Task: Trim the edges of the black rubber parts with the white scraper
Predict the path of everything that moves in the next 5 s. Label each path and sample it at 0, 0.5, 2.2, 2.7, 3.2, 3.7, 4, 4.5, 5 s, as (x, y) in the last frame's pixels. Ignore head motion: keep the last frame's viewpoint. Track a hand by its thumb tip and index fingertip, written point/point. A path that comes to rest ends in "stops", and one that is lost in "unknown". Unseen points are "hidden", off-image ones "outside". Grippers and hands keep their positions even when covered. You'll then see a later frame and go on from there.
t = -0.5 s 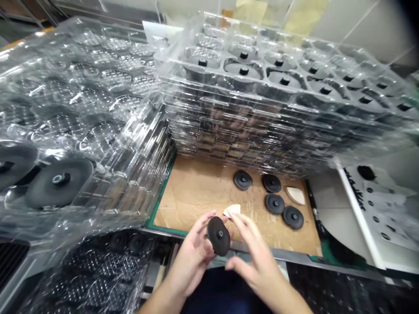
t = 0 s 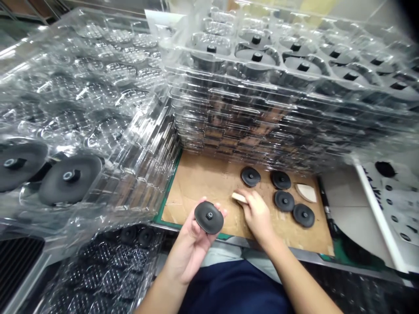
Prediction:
black rubber disc with center stud: (209, 216) (235, 226) (284, 288) (269, 257) (261, 259) (256, 252) (253, 248) (256, 242) (244, 230)
white triangular scraper: (240, 198) (250, 216) (281, 235) (254, 230) (278, 242) (276, 244) (275, 246) (273, 248) (262, 230)
left hand: (195, 219)/(205, 201) (231, 236)/(233, 208) (296, 283)/(287, 262) (261, 264)/(273, 233) (263, 278)/(259, 229) unknown
right hand: (244, 202)/(236, 195) (255, 225)/(245, 210) (289, 240)/(270, 234) (255, 232)/(248, 222) (285, 255)/(255, 253) (295, 271)/(263, 267) (252, 228)/(244, 225) (291, 264)/(270, 254) (265, 227)/(255, 220)

